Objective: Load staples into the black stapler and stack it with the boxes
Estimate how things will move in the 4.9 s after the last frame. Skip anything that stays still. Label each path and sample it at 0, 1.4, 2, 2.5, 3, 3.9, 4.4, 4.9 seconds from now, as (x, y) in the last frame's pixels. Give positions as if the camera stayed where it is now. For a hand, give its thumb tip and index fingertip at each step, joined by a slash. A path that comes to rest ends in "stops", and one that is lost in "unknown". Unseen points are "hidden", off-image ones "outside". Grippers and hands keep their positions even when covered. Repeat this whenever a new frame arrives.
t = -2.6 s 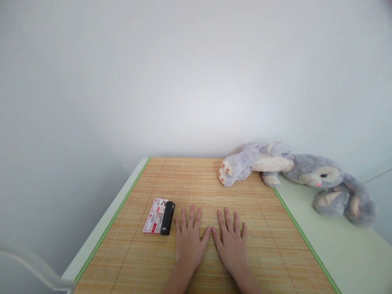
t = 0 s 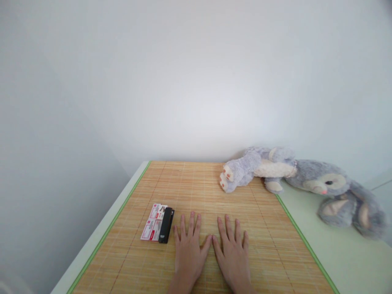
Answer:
black stapler: (166, 225) (166, 225) (166, 225) (166, 225) (167, 220) (206, 221) (225, 222) (224, 223)
left hand: (208, 236)/(201, 215) (207, 235)/(201, 216) (207, 236)/(201, 216) (206, 240)/(201, 220) (215, 270)/(217, 246) (213, 249)/(208, 227) (211, 248)/(209, 226) (156, 245)/(156, 234)

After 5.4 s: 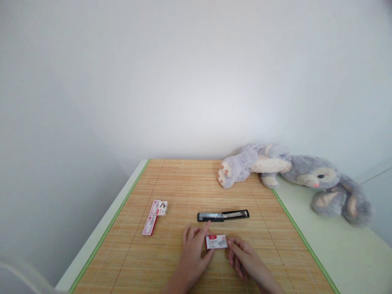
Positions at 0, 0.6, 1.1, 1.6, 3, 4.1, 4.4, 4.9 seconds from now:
red and white staple box: (217, 242) (218, 240) (212, 241) (206, 240) (214, 242) stops
silver strip of staples: hidden (210, 240) (210, 240) hidden (215, 239) (205, 220) (206, 220) (208, 219)
left hand: (212, 251)/(212, 223) (204, 251)/(204, 235) (207, 251)/(206, 234) (207, 250)/(207, 235) (200, 228)/(197, 215) (206, 227)/(206, 216) (206, 228)/(205, 217) (182, 233)/(182, 223)
right hand: (228, 239)/(226, 249) (230, 249)/(224, 232) (217, 235)/(214, 235) unknown

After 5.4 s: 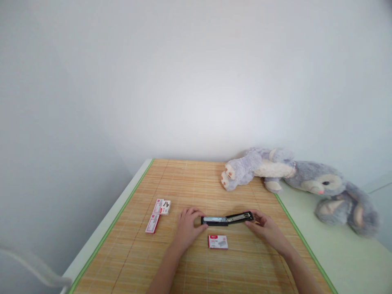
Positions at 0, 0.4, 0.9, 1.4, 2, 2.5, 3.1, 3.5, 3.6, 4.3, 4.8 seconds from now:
black stapler: (227, 220) (214, 220) (214, 220) (222, 218) (223, 217) (224, 221) (225, 231) (225, 232) (225, 234) (221, 230) (220, 230)
white staple box with red-bordered label: (153, 223) (153, 223) (153, 223) (154, 227) (193, 239) (201, 240) (198, 242) (215, 238) (216, 237) (212, 235) (212, 235)
left hand: (207, 226)/(207, 217) (208, 227)/(207, 218) (205, 228)/(204, 215) (156, 229)/(153, 219) (197, 242)/(194, 232) (207, 240)/(202, 230) (198, 256)/(204, 230) (221, 256)/(222, 230) (222, 255)/(221, 231) (170, 212)/(170, 199) (164, 217)/(158, 203)
right hand: (247, 223)/(244, 215) (218, 219)/(218, 216) (215, 225)/(213, 218) (222, 221)/(222, 215) (223, 220)/(224, 217) (224, 227)/(225, 222) (226, 239)/(226, 228) (226, 247)/(224, 231) (227, 253)/(224, 232) (228, 251)/(226, 227) (227, 251)/(225, 227)

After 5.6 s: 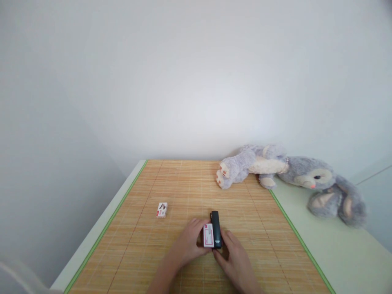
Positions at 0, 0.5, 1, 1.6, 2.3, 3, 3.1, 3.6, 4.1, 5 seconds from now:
black stapler: (216, 229) (216, 230) (215, 229) (215, 231) (219, 231) (263, 224) stops
white staple box with red-bordered label: (208, 235) (208, 235) (208, 235) (207, 239) (212, 238) (258, 230) stops
small white box with black picture: (162, 210) (163, 212) (202, 213) (205, 218) (209, 219) (249, 213) stops
left hand: (214, 254)/(214, 225) (163, 219)/(164, 204) (202, 212)/(204, 206) (200, 218)/(200, 209) (209, 226)/(205, 214) (247, 219)/(241, 206) (245, 222)/(241, 206) (254, 239)/(250, 211) (204, 235)/(202, 217) (201, 233)/(197, 214)
right hand: (218, 251)/(215, 228) (217, 253)/(218, 225) (213, 253)/(214, 223) (211, 253)/(213, 218) (219, 248)/(214, 223) (263, 243)/(258, 225) (262, 243)/(257, 223) (262, 242)/(258, 224) (253, 248)/(250, 237) unknown

